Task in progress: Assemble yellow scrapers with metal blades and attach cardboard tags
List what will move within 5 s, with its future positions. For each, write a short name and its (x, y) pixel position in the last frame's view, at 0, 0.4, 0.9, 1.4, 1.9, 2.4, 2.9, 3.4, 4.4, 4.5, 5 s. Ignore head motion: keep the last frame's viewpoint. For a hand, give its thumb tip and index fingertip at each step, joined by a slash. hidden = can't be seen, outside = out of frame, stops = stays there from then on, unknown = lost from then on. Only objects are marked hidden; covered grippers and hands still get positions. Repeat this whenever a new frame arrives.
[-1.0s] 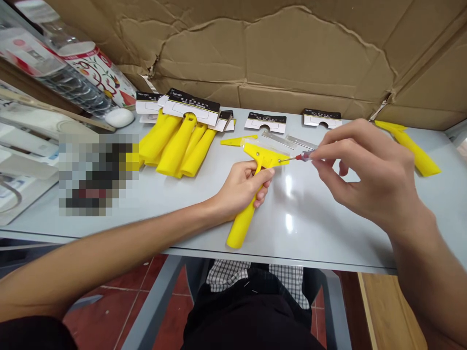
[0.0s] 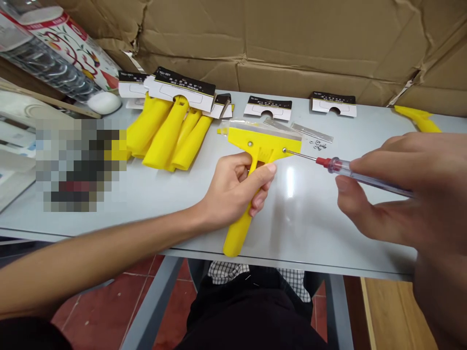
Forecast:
yellow scraper with metal blade: (252, 181) (253, 181) (252, 183) (253, 187) (252, 186) (253, 186) (254, 186) (254, 186) (254, 180) (253, 179) (252, 168)
clear-handled screwdriver with red collar: (344, 165) (347, 169) (335, 156) (332, 157) (332, 157) (332, 156) (333, 155) (325, 159) (331, 160) (333, 157) (330, 160)
left hand: (281, 171)/(262, 188) (282, 168)/(263, 186) (279, 165)/(264, 181) (282, 168)/(265, 182) (284, 169)/(266, 183) (283, 169)/(265, 182) (282, 170)/(267, 183) (280, 168)/(266, 183) (285, 162)/(269, 176) (282, 159)/(268, 174) (265, 149)/(261, 155)

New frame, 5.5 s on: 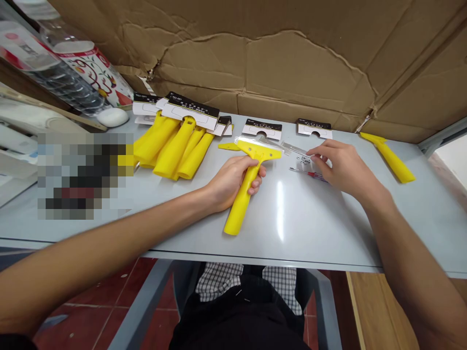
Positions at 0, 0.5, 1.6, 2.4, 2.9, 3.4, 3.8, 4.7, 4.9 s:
yellow scraper with metal blade: (249, 180) (251, 187) (253, 190) (252, 187) (256, 175) (257, 173) (258, 176) (253, 173) (253, 177)
left hand: (261, 163)/(259, 169) (263, 165)/(268, 185) (284, 186)/(270, 175) (280, 180)/(274, 170) (264, 177)/(267, 144) (259, 179)/(272, 160) (261, 179)/(271, 165) (259, 174)/(275, 160) (274, 169)/(279, 151)
right hand: (314, 159)/(305, 159) (303, 156)/(298, 161) (283, 167)/(283, 169) (284, 162)/(287, 157) (286, 164)/(292, 156) (282, 165)/(290, 157) (284, 167)/(285, 156) (286, 155)/(280, 148) (293, 150)/(292, 142)

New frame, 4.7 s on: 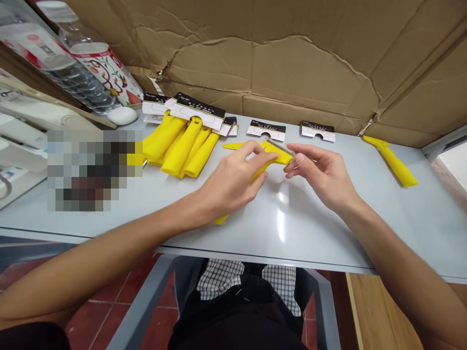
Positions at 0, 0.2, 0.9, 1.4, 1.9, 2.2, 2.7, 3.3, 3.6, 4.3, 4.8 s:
yellow scraper with metal blade: (258, 173) (257, 177) (260, 186) (262, 188) (261, 186) (261, 186) (264, 193) (263, 196) (264, 196) (262, 197) (261, 182)
small metal screw: hidden hidden hidden hidden hidden hidden (293, 160) (282, 167) (283, 167) (283, 167) hidden
left hand: (263, 173)/(279, 160) (278, 169)/(283, 152) (279, 172)/(278, 163) (277, 173)/(273, 163) (275, 171)/(271, 162) (276, 171)/(271, 163) (282, 180)/(273, 171) (286, 185)/(278, 176) (286, 185)/(278, 175) (285, 186)/(280, 175) (274, 165)/(270, 158)
right hand: (290, 156)/(284, 149) (297, 151)/(296, 143) (289, 164)/(287, 156) (324, 153)/(315, 153) (316, 164)/(308, 166) (316, 165)/(309, 168) (299, 160)/(294, 163) (286, 167)/(283, 170) (288, 168)/(283, 171) (287, 168)/(285, 169) (320, 175)/(320, 167)

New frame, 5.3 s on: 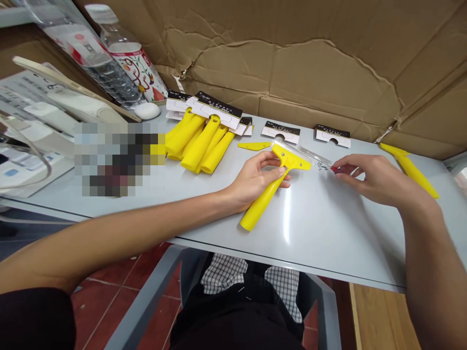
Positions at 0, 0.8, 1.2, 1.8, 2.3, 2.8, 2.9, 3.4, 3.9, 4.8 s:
yellow scraper with metal blade: (274, 185) (272, 191) stops
clear-handled screwdriver with red collar: (339, 170) (325, 171) (325, 171) (322, 171) (326, 171) (322, 170) (327, 171) (326, 169) (329, 168) (330, 171)
left hand: (288, 168)/(285, 161) (291, 176)/(285, 169) (291, 178)/(286, 170) (292, 179)/(286, 171) (294, 181)/(288, 173) (292, 181)/(287, 175) (292, 181)/(287, 175) (292, 182)/(287, 174) (294, 182)/(289, 175) (295, 182)/(291, 175)
right hand: (337, 175)/(333, 174) (324, 175)/(313, 172) (323, 173)/(312, 171) (326, 168)/(318, 173) (324, 171)/(317, 173) (331, 174)/(321, 177) (331, 176)/(323, 176) (327, 175)/(321, 171) (331, 176)/(324, 170) (328, 171)/(331, 177)

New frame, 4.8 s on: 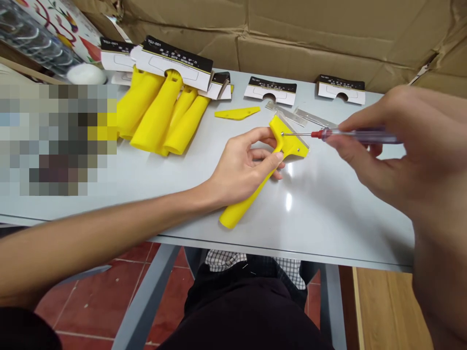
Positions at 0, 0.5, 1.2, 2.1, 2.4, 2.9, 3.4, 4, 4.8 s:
right hand: (338, 134)/(342, 144) (351, 127)/(342, 136) (336, 139)/(333, 142) (340, 133)/(354, 142) (343, 145)/(342, 128) (343, 128)/(346, 140) (333, 135)/(344, 138) (334, 148)/(337, 142) (335, 140)/(339, 138)

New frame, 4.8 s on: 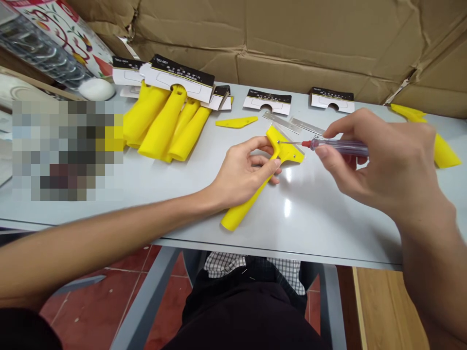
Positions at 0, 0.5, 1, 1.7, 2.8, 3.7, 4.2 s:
right hand: (324, 147)/(328, 146) (324, 146)/(328, 143) (323, 146)/(331, 145) (326, 149)/(332, 145) (317, 144)/(340, 148) (333, 145)/(320, 143) (327, 143)/(322, 133)

